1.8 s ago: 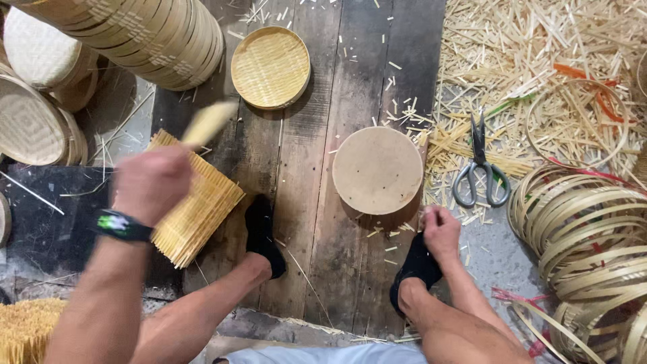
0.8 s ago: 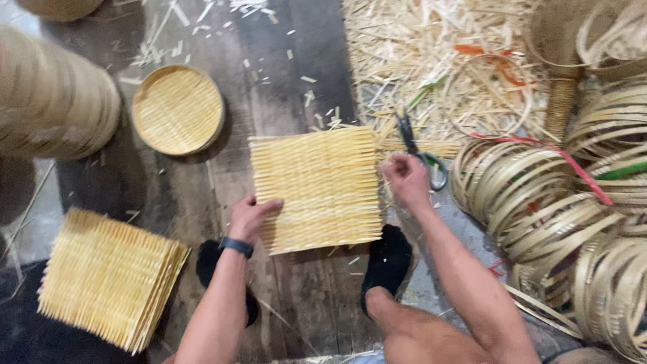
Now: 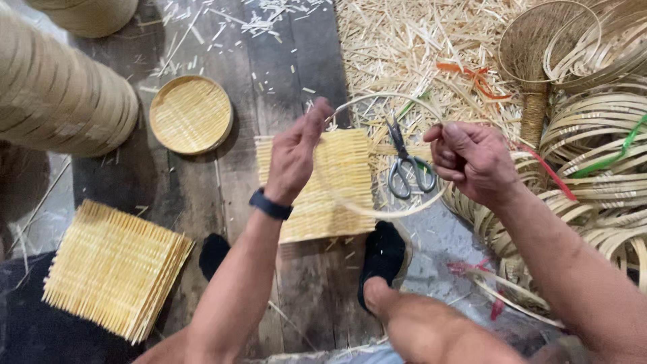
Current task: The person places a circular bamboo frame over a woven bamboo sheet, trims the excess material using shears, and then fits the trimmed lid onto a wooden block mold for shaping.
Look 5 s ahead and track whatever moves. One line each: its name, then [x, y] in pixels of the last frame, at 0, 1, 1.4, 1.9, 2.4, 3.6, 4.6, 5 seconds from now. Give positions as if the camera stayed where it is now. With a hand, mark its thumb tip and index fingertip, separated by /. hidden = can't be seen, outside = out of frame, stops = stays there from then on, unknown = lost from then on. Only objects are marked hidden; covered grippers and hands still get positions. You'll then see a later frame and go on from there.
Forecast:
thin bamboo hoop: [382, 155] [317, 223] [313, 211] [313, 209] [311, 186] [318, 189] stops
left hand: [319, 121]/[329, 110] [248, 180]/[274, 192] [247, 173]/[251, 193] [258, 165]/[255, 183] [250, 177]/[258, 180] [278, 189]/[272, 190] [312, 150]/[311, 144] [311, 148]/[313, 148]
right hand: [450, 126]/[432, 140] [325, 183]/[329, 166] [358, 166]/[357, 191] [362, 167]/[365, 194] [352, 177]/[357, 171] [358, 184]/[364, 179] [299, 232]/[299, 194] [300, 227]/[298, 196]

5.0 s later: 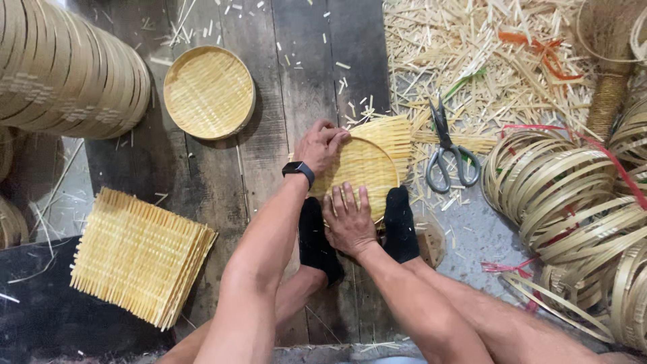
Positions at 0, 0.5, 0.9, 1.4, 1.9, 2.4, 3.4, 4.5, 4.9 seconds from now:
woven bamboo sheet: [359, 170] [352, 180] [354, 181] [353, 202] [353, 181] [361, 186] [361, 193] [350, 189] [351, 188]
thin bamboo hoop: [353, 182] [351, 182] [351, 181] [342, 192] [342, 179] [352, 187] [353, 192] stops
round wooden mold: hidden hidden hidden [343, 189] [345, 180] [354, 187] [355, 193] stops
metal shears: [447, 148] [447, 148] [447, 148] [447, 148] [441, 160] [414, 180] [409, 170] [400, 168] [390, 162]
left hand: [344, 134]/[346, 133] [345, 130]/[343, 134] [354, 153]/[343, 143] [329, 230]/[338, 218] [359, 197]/[341, 161] [377, 208]/[348, 160] [368, 227]/[367, 161] [345, 208]/[369, 174] [368, 205]/[335, 163]
right hand: [327, 223]/[326, 190] [359, 130]/[369, 148] [393, 117]/[384, 125] [457, 195]/[464, 195] [431, 189]/[438, 184] [417, 198]/[433, 180] [420, 176]/[430, 168] [416, 170]/[422, 165] [404, 181]/[416, 162]

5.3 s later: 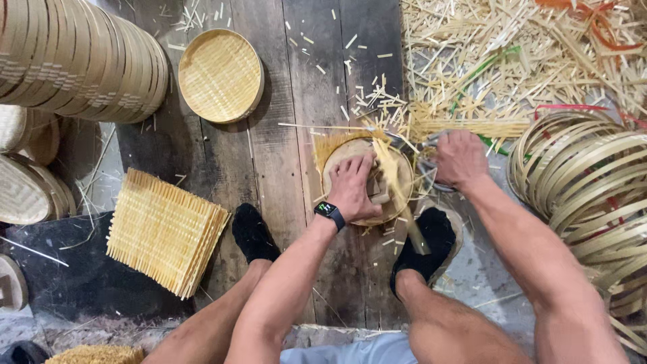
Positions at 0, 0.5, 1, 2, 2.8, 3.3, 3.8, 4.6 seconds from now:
woven bamboo sheet: [364, 178] [359, 179] [366, 180] [363, 188] [359, 192] [373, 189] [372, 190] [370, 193]
thin bamboo hoop: [368, 180] [360, 182] [366, 183] [363, 188] [359, 192] [373, 189] [372, 190] [370, 193]
round wooden mold: [368, 180] [361, 183] [365, 183] [363, 190] [359, 194] [372, 189] stops
metal shears: [425, 152] [416, 151] [416, 153] [432, 160] [453, 132] [487, 116] stops
left hand: [378, 209]/[371, 151] [363, 213]/[384, 154] [373, 209]/[393, 164] [378, 220]/[384, 179] [386, 209]/[385, 195] [359, 139]/[354, 141] [363, 144]/[357, 145] [328, 191]/[322, 188]
right hand: [435, 157]/[450, 146] [442, 156]/[453, 156] [434, 168]/[450, 153] [442, 170]/[454, 151] [449, 142]/[469, 140] [405, 175]/[411, 173] [404, 176]/[410, 174] [409, 201]/[411, 201]

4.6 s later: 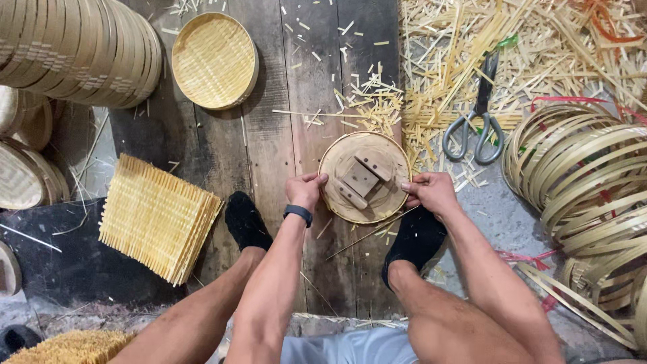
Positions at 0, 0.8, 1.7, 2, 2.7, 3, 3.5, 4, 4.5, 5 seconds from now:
woven bamboo sheet: [365, 177] [353, 168] [338, 160] [333, 158] [211, 62] [215, 64] [221, 59] stops
thin bamboo hoop: [365, 177] [353, 168] [338, 160] [333, 158] [211, 62] [215, 64] [221, 59] stops
round wooden mold: [365, 177] [354, 168] [439, 146] [461, 148] [459, 148] [458, 146] [394, 140] [359, 156] [359, 156] hidden
woven bamboo sheet: hidden hidden hidden hidden hidden hidden hidden [148, 216] [94, 223] [354, 169]
left hand: [324, 177]/[318, 174] [324, 186]/[326, 186] [297, 129]/[299, 132] [382, 174]/[366, 149] [233, 111]/[234, 96] [240, 117]/[239, 100] [330, 138]/[345, 140] [201, 220]/[167, 199] [108, 211]/[110, 211] [358, 233]/[368, 217]
right hand: [403, 185]/[406, 185] [384, 190]/[410, 166] [435, 157]/[461, 132] [435, 162]/[474, 125] [435, 165]/[470, 125] [435, 162]/[469, 122] [432, 122]/[404, 116] [399, 181]/[399, 192] [411, 179]/[403, 188] [409, 173]/[408, 162]

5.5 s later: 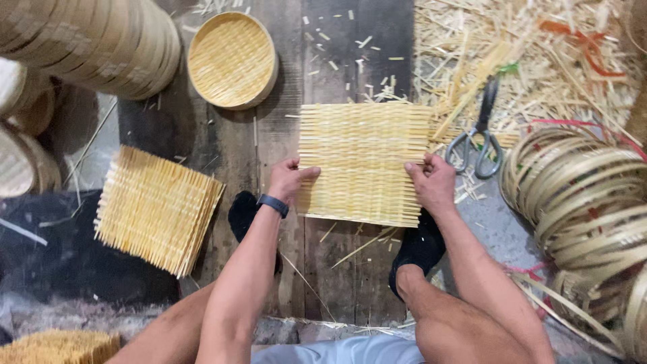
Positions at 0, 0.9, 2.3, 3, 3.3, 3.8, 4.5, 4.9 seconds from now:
thin bamboo hoop: hidden hidden [506, 221] [385, 255] [381, 245] [359, 181] [362, 182] [360, 160]
left hand: [317, 170]/[313, 162] [282, 155]/[262, 143] [456, 187]/[480, 176] [319, 140]/[345, 201] [332, 146]/[340, 188] [296, 135]/[298, 156] [298, 134]/[299, 160] [287, 138]/[304, 152]
right hand: [408, 166]/[411, 158] outside [525, 252]/[540, 248] [344, 200]/[344, 189] [341, 189]/[349, 180] [434, 128]/[424, 158] [432, 127]/[418, 158] [432, 127]/[413, 144]

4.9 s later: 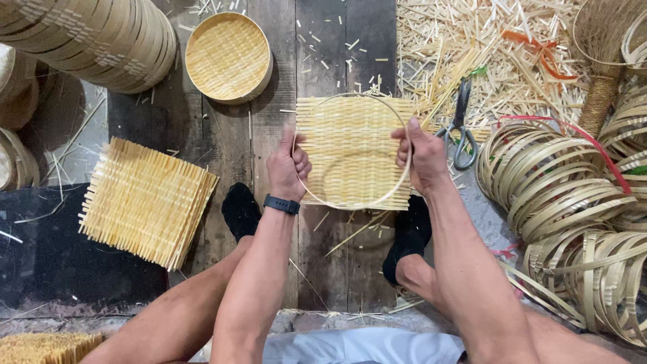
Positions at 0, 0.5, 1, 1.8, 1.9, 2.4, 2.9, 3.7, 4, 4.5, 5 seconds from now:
round wooden mold: hidden hidden hidden hidden hidden hidden hidden hidden [359, 123] [346, 163] [353, 158]
metal shears: [458, 125] [458, 125] [458, 125] [458, 125] [458, 125] [458, 125] [458, 125] [458, 125] [458, 125] [442, 138] [434, 153]
woven bamboo sheet: [354, 153] [354, 153] [354, 153] [354, 153] [354, 153] [364, 143] [356, 153] [356, 158] [376, 125] [357, 166] [360, 161]
thin bamboo hoop: [352, 152] [350, 157] [349, 158] [351, 168] [351, 170] [355, 156] [356, 152] [355, 158] [367, 127] [346, 163] [353, 159]
left hand: [284, 130]/[300, 144] [305, 150]/[301, 147] [305, 152]/[299, 148] [308, 158]/[302, 153] [309, 158]/[306, 156] [346, 113]/[347, 110] [352, 107]/[351, 111] [356, 119]/[347, 118] [346, 145]/[347, 130] [356, 188]/[324, 143] [367, 175]/[352, 130]
right hand: [415, 123]/[398, 138] [393, 152]/[397, 146] [394, 150]/[398, 148] [396, 166]/[402, 159] [393, 166]/[400, 160] [324, 198]/[326, 164] [362, 110]/[364, 102] [381, 108]/[381, 124] [492, 137]/[504, 139] [424, 172]/[451, 163] [426, 180]/[426, 177]

